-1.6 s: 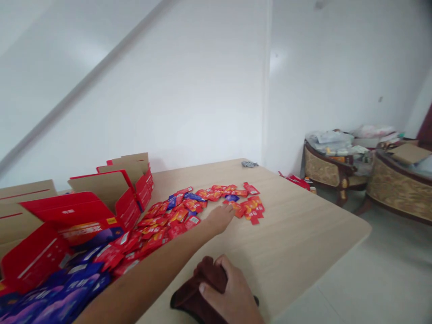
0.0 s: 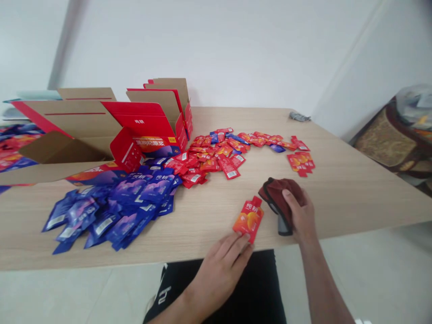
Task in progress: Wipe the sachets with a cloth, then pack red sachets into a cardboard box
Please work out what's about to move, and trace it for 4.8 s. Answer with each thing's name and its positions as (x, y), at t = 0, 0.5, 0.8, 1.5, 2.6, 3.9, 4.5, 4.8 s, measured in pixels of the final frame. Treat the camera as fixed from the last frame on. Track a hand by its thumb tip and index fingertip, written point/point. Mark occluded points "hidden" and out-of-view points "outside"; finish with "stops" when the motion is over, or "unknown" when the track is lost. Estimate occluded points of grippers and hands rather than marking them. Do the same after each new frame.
brown cloth: (281, 200) (240, 220) (258, 189) (274, 186) (290, 194) (234, 225) (262, 196) (246, 211)
red sachet: (248, 221) (254, 203) (248, 221) (249, 221) (240, 220) (247, 208) (243, 224) (241, 232)
left hand: (245, 265)/(254, 248) (245, 257)/(252, 248) (245, 257)/(251, 247) (245, 259)/(251, 248) (231, 210)/(232, 199) (231, 262)/(242, 251) stops
right hand: (283, 190)/(286, 187) (243, 224)/(248, 217) (258, 191)/(265, 185) (271, 186)/(282, 182) (292, 190)/(306, 191) (243, 230)/(248, 225) (256, 205)/(265, 201) (248, 215)/(254, 215)

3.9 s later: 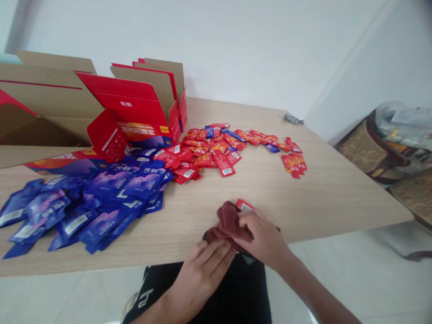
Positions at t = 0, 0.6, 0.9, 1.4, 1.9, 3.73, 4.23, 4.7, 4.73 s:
brown cloth: (229, 225) (259, 196) (241, 211) (278, 198) (279, 197) hidden (277, 197) stops
red sachet: (243, 208) (238, 224) (235, 232) (236, 228) (235, 233) (176, 151) (178, 152) (182, 151) (182, 151)
left hand: (225, 264)/(236, 252) (225, 261)/(236, 251) (225, 263)/(236, 252) (232, 258)/(238, 245) (231, 256)/(227, 257) (167, 154)/(165, 153) (176, 166)/(173, 161) (177, 165)/(177, 168) (177, 166)/(179, 170)
right hand: (238, 230)/(244, 226) (253, 205)/(263, 201) (243, 215)/(249, 215) (276, 197)/(289, 198) (276, 197)/(283, 201) unknown

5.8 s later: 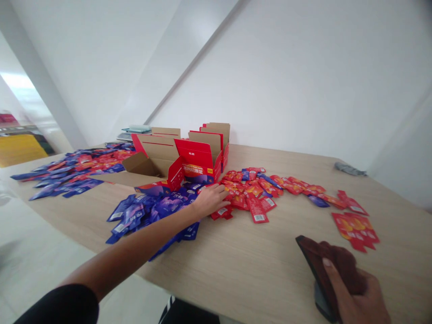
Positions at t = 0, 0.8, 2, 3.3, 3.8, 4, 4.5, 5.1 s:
brown cloth: (329, 268) (328, 270) (338, 317) hidden (326, 273) (323, 276) (272, 251) (270, 258)
red sachet: (348, 229) (348, 229) (333, 239) (269, 285) (268, 281) (269, 286) (267, 287) (266, 293)
left hand: (230, 204)/(229, 200) (239, 206)/(232, 204) (339, 266)/(337, 251) outside/(270, 322) outside outside outside outside
right hand: (325, 259)/(346, 273) (326, 259)/(341, 269) outside/(325, 305) unknown

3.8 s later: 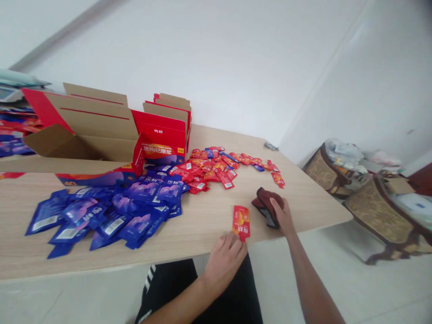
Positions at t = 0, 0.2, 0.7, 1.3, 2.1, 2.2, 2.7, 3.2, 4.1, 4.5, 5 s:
brown cloth: (268, 206) (268, 207) (241, 205) (240, 209) (240, 200) (250, 191) (272, 198) (273, 198) (271, 199) (267, 200) (237, 211)
left hand: (241, 253)/(244, 244) (243, 255)/(243, 247) (242, 252)/(243, 248) (242, 250)/(244, 247) (242, 250)/(244, 247) (243, 249)/(243, 246) (244, 248)/(248, 236) (229, 209)/(230, 210) (258, 241)/(256, 222) (244, 252)/(245, 240) (239, 250)/(244, 243)
right hand: (272, 198)/(274, 199) (267, 205)/(274, 204) (243, 206)/(246, 203) (241, 214)/(246, 211) (243, 201)/(247, 201) (250, 193)/(256, 193) (274, 194)/(280, 199) (276, 194)/(281, 199) (274, 195)/(279, 199) (268, 196)/(274, 199) (240, 215)/(245, 213)

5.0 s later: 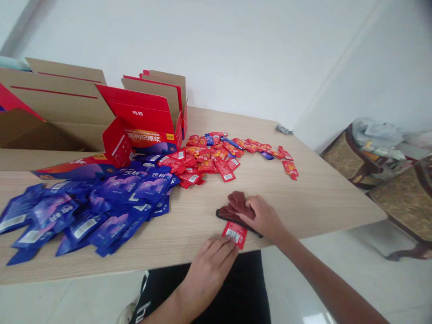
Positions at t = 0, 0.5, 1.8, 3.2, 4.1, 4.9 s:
brown cloth: (236, 209) (227, 229) (263, 188) (278, 201) stops
red sachet: (236, 232) (239, 212) (235, 225) (236, 164) (226, 167) (227, 166)
left hand: (234, 261)/(241, 251) (236, 260)/(240, 253) (234, 258)/(241, 249) (233, 166)/(237, 165) (228, 179)/(228, 173) (235, 184)/(231, 179)
right hand: (240, 214)/(246, 213) (236, 234)/(242, 232) (261, 191)/(268, 195) (284, 193)/(285, 197) (281, 193)/(281, 196) (281, 193)/(281, 197)

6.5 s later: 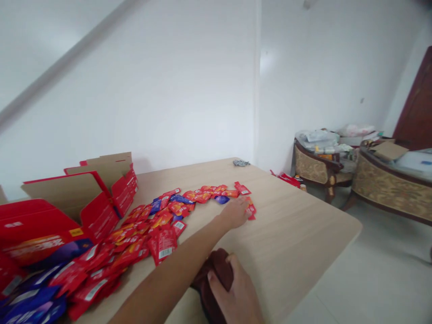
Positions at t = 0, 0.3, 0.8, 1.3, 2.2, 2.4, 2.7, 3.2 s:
brown cloth: (213, 281) (204, 296) outside (229, 284) (185, 278) outside outside (218, 262)
red sachet: (250, 209) (245, 209) (203, 273) outside outside outside outside outside
left hand: (249, 217)/(249, 208) (250, 225)/(248, 216) (210, 322)/(210, 296) outside outside outside outside outside
right hand: (213, 273)/(219, 267) (209, 297)/(214, 288) outside/(214, 309) (226, 267)/(234, 251) (187, 279)/(192, 280) outside outside (213, 262)/(230, 253)

